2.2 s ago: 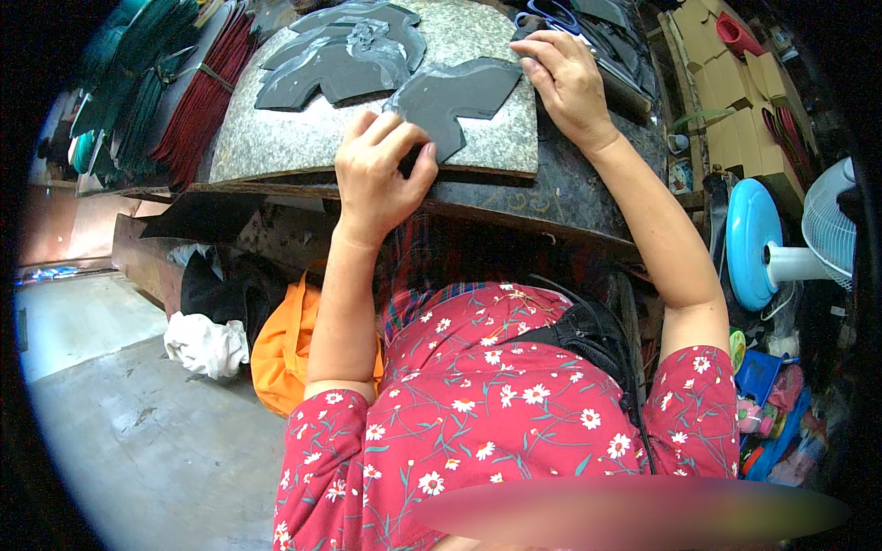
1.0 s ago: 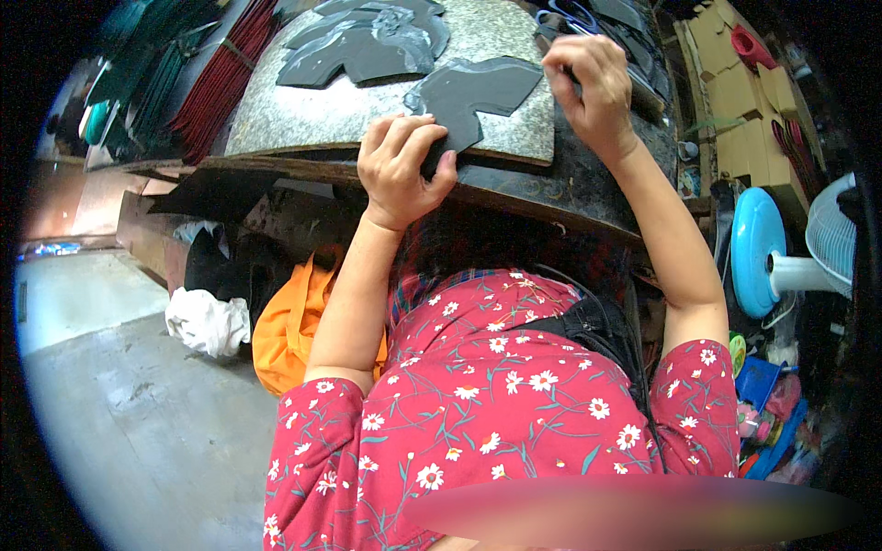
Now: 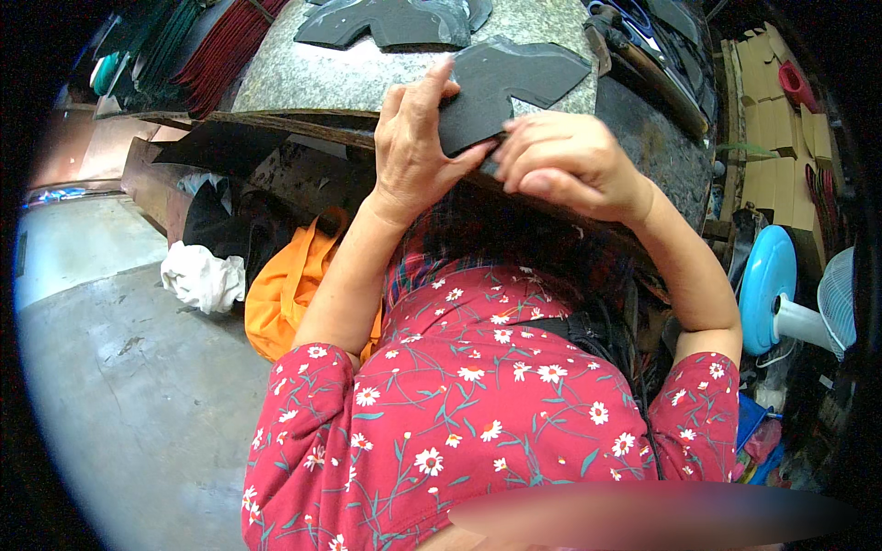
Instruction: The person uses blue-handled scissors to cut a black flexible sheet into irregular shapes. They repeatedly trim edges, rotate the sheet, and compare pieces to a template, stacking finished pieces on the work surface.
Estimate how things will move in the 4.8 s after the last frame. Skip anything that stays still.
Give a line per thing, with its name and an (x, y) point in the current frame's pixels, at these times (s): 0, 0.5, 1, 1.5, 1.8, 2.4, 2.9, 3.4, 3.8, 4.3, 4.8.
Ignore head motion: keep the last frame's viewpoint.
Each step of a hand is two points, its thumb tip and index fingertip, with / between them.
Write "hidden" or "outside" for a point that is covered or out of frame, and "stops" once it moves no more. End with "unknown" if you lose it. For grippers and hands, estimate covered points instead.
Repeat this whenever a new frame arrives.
black notched sheet piece: (499, 83) (476, 64) (542, 134) (565, 149) (574, 149) (548, 123) (505, 186) (512, 175) (512, 176) (515, 173) (518, 166)
left hand: (479, 138)/(455, 55) (447, 91)/(433, 68) (468, 105)/(440, 57) (461, 94)/(468, 105) (468, 116)/(475, 101) (471, 87)/(470, 54) (526, 114)/(530, 93) (531, 111)/(530, 96) (538, 124)/(534, 111) (517, 141)/(505, 95) (515, 137)/(509, 106)
right hand: (517, 190)/(515, 180) (570, 81)/(564, 63) (567, 122)/(538, 54) (572, 99)/(565, 106) (572, 93)/(564, 103) (566, 105)/(549, 107) (573, 101)/(564, 81) (566, 112)/(558, 100) (577, 119)/(566, 103) (569, 130)/(562, 114) (672, 56)/(672, 53)

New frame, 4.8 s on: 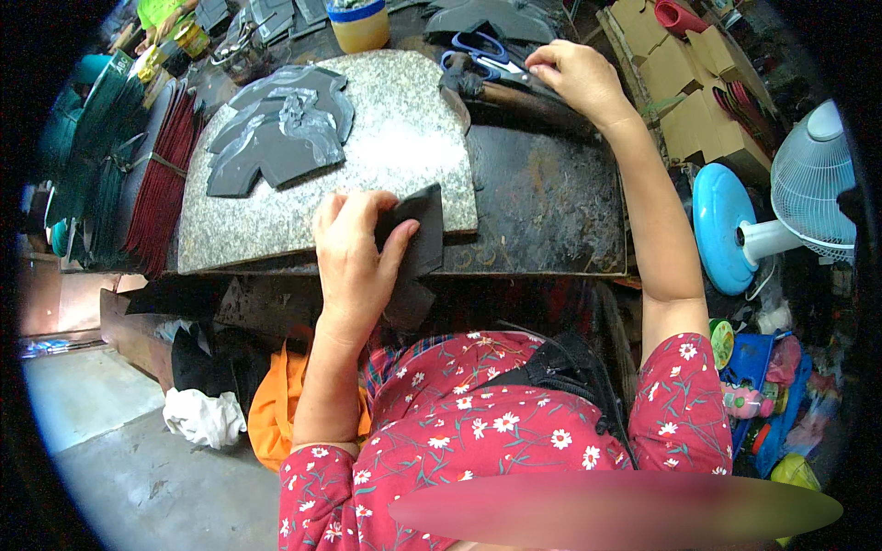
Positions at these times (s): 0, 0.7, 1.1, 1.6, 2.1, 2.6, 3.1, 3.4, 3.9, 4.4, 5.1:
claw hammer with wooden handle: (513, 99) (498, 95) (532, 127) hidden hidden hidden hidden hidden hidden hidden hidden
left hand: (407, 225)/(389, 201) (405, 206)/(387, 183) (402, 206)/(384, 183) (406, 204)/(403, 192) (407, 200)/(403, 179) (411, 204)/(400, 187) (410, 202)/(397, 186) (412, 206)/(400, 187) (408, 184)/(397, 168) (367, 166)/(362, 156) (401, 160)/(393, 157)
right hand: (531, 67)/(531, 62) (500, 113)/(502, 75) (537, 145)/(535, 115) (491, 154)/(472, 138) (437, 159)/(443, 155) (433, 165)/(442, 161) (427, 165)/(440, 157) (425, 168)/(436, 161) (427, 165)/(435, 162) (424, 166)/(432, 162) (415, 162)/(421, 159)

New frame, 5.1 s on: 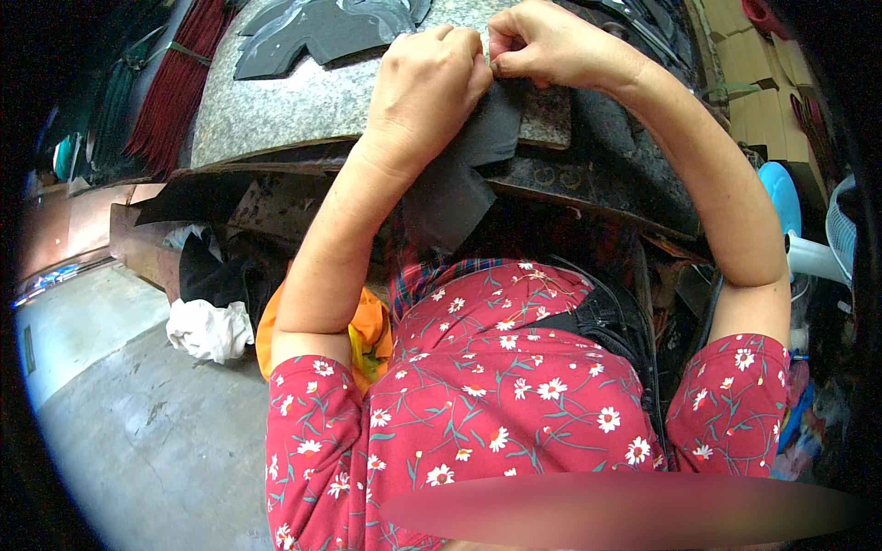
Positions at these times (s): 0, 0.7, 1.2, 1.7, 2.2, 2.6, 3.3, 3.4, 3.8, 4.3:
black notched sheet piece: (466, 158) (470, 156) (467, 134) (470, 137) (479, 144) (482, 147) (471, 150) (473, 153) (477, 156) (490, 154)
blue-handled scissors: (623, 12) (623, 12) (623, 12) (623, 12) (623, 12) (623, 12) (623, 12) outside outside (636, 16)
left hand: (482, 58)/(473, 52) (467, 73)/(460, 62) (470, 61)/(466, 59) (480, 74)/(481, 64) (474, 75)/(476, 63) (476, 77)/(475, 58) (470, 96)/(469, 76) (468, 96)/(464, 70) (474, 92)/(474, 64) (483, 96)/(495, 67)
right hand: (494, 65)/(500, 63) (496, 69)/(495, 54) (500, 48)/(497, 37) (499, 59)/(503, 45) (550, 2)/(551, 0) (621, 88)/(619, 80) (654, 36)/(663, 32) (647, 41)/(653, 26) (646, 27)/(649, 31) (549, 21)/(541, 12)

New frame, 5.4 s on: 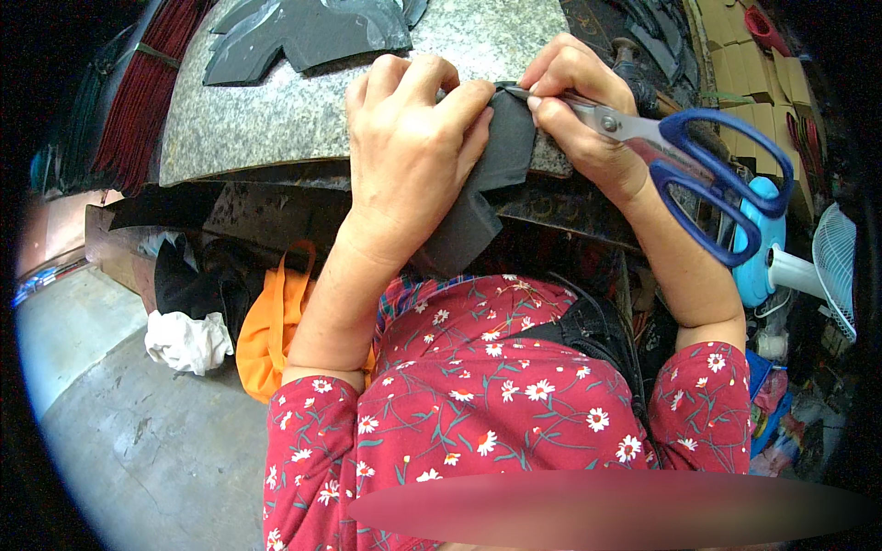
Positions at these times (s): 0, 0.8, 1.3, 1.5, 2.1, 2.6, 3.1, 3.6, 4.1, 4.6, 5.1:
blue-handled scissors: (653, 142) (649, 129) (626, 117) (641, 96) (631, 91) (621, 80) (623, 79) (615, 86) (621, 73) (610, 87) (611, 79)
left hand: (481, 118)/(486, 95) (478, 117)/(481, 101) (472, 115)/(463, 88) (481, 120)/(470, 104) (480, 117)/(471, 101) (479, 118)/(465, 99) unknown
right hand: (540, 97)/(544, 98) (536, 95)/(539, 96) (523, 90)/(526, 88) (530, 81)/(532, 82) (526, 77)/(530, 78) (519, 75)/(517, 77) (518, 72)/(521, 74) (514, 80)/(514, 84) (517, 67)/(519, 73) (507, 82)/(509, 84) (507, 83)/(505, 84)

